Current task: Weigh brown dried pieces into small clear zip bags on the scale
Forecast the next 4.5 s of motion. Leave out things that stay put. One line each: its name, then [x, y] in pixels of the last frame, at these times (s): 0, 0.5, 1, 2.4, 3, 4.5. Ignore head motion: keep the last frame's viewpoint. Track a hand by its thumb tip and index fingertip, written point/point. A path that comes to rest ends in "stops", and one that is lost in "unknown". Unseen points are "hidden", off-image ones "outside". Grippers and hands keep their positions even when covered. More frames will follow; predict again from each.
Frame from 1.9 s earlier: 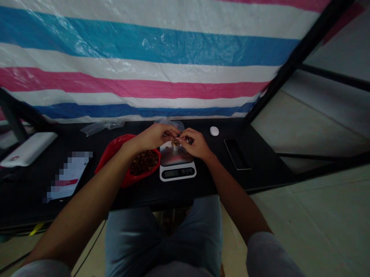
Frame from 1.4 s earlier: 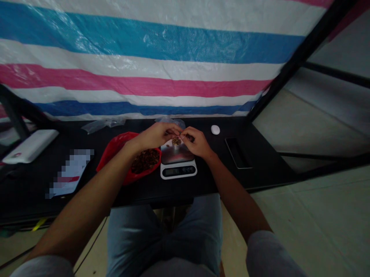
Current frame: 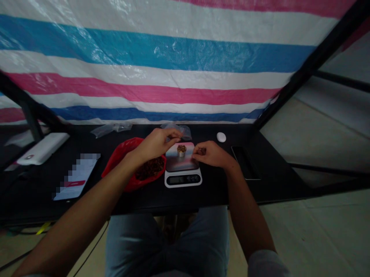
small clear zip bag: [168, 128] [168, 128] [168, 128] [159, 139] [159, 136] [170, 151]
portion of brown dried pieces: [182, 148] [182, 148] [182, 148] [182, 148] [182, 148] [172, 152]
left hand: [179, 139]/[182, 138] [162, 149]/[164, 150] [166, 143]/[168, 145] [158, 143]/[161, 139] [166, 142]/[166, 134] [180, 159]/[180, 145]
right hand: [192, 156]/[193, 158] [184, 143]/[181, 145] [184, 144]/[180, 147] [190, 138]/[187, 142] [186, 152]/[183, 140] [178, 153]/[179, 143]

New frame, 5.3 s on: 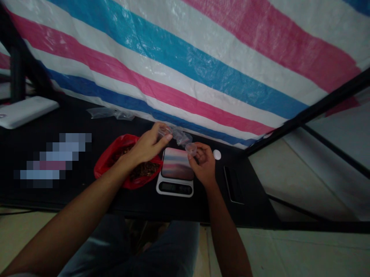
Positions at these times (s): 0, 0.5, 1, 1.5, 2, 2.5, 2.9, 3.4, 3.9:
small clear plastic cup: [191, 149] [183, 158] [179, 160] hidden hidden hidden hidden [170, 162] [170, 162]
small clear zip bag: [165, 132] [160, 134] [159, 136] [156, 137] stops
red plastic bag of dried pieces: [127, 161] [127, 161] [127, 161] [124, 163] [129, 161] [134, 166] stops
portion of brown dried pieces: [162, 135] [158, 136] [154, 138] [149, 140] stops
portion of brown dried pieces: hidden hidden hidden hidden hidden [141, 157] [143, 155] [176, 147] [186, 153]
left hand: [171, 136]/[169, 130] [164, 133]/[161, 123] [164, 136]/[160, 125] [135, 143]/[127, 145] [135, 129]/[136, 132] [136, 119]/[139, 124] [141, 123]/[144, 128] [146, 130]/[147, 133] [147, 131]/[148, 135]
right hand: [187, 155]/[194, 146] [181, 162]/[182, 149] [181, 158]/[181, 152] [142, 172]/[135, 174] [134, 166]/[124, 156] [139, 159]/[135, 161] [143, 156]/[136, 155] [173, 152]/[167, 151] [184, 157]/[178, 157]

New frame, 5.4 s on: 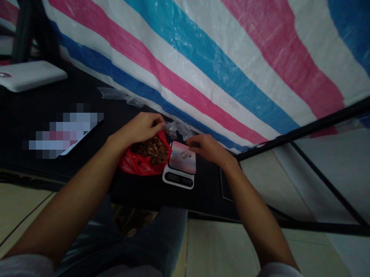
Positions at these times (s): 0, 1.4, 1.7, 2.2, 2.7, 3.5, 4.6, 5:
portion of brown dried pieces: [193, 144] [197, 154] [202, 151] [171, 149] [156, 146] [196, 145] [206, 147] [205, 148]
pinch of brown dried pieces: hidden hidden hidden [153, 140] [149, 140] [151, 139] [192, 150] [192, 151]
left hand: [164, 125]/[164, 128] [166, 133]/[154, 140] [154, 140]/[158, 144] [150, 141]/[161, 142] [150, 146]/[154, 147] [157, 146]/[157, 146] [191, 151]/[193, 156] [190, 151]/[193, 155]
right hand: [189, 149]/[185, 148] [192, 157]/[191, 158] [195, 154]/[196, 153] [168, 149]/[162, 150] [158, 148]/[153, 150] [191, 148]/[188, 145] [203, 141]/[198, 143] [201, 142]/[197, 144]

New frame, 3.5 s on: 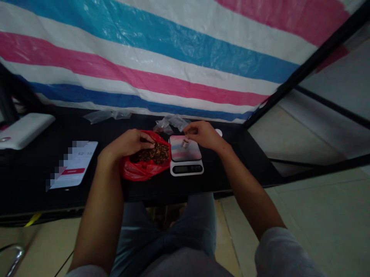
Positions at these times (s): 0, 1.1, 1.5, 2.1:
portion of brown dried pieces: [190, 132] [203, 130] stops
pinch of brown dried pieces: [147, 143] [189, 137] [189, 138] [186, 140]
left hand: [155, 147]/[155, 147] [188, 139]/[191, 143] [187, 139]/[192, 142] [179, 142]/[182, 145]
right hand: [187, 136]/[183, 134] [197, 125]/[194, 128] [196, 126]/[193, 130] [196, 127]/[193, 132]

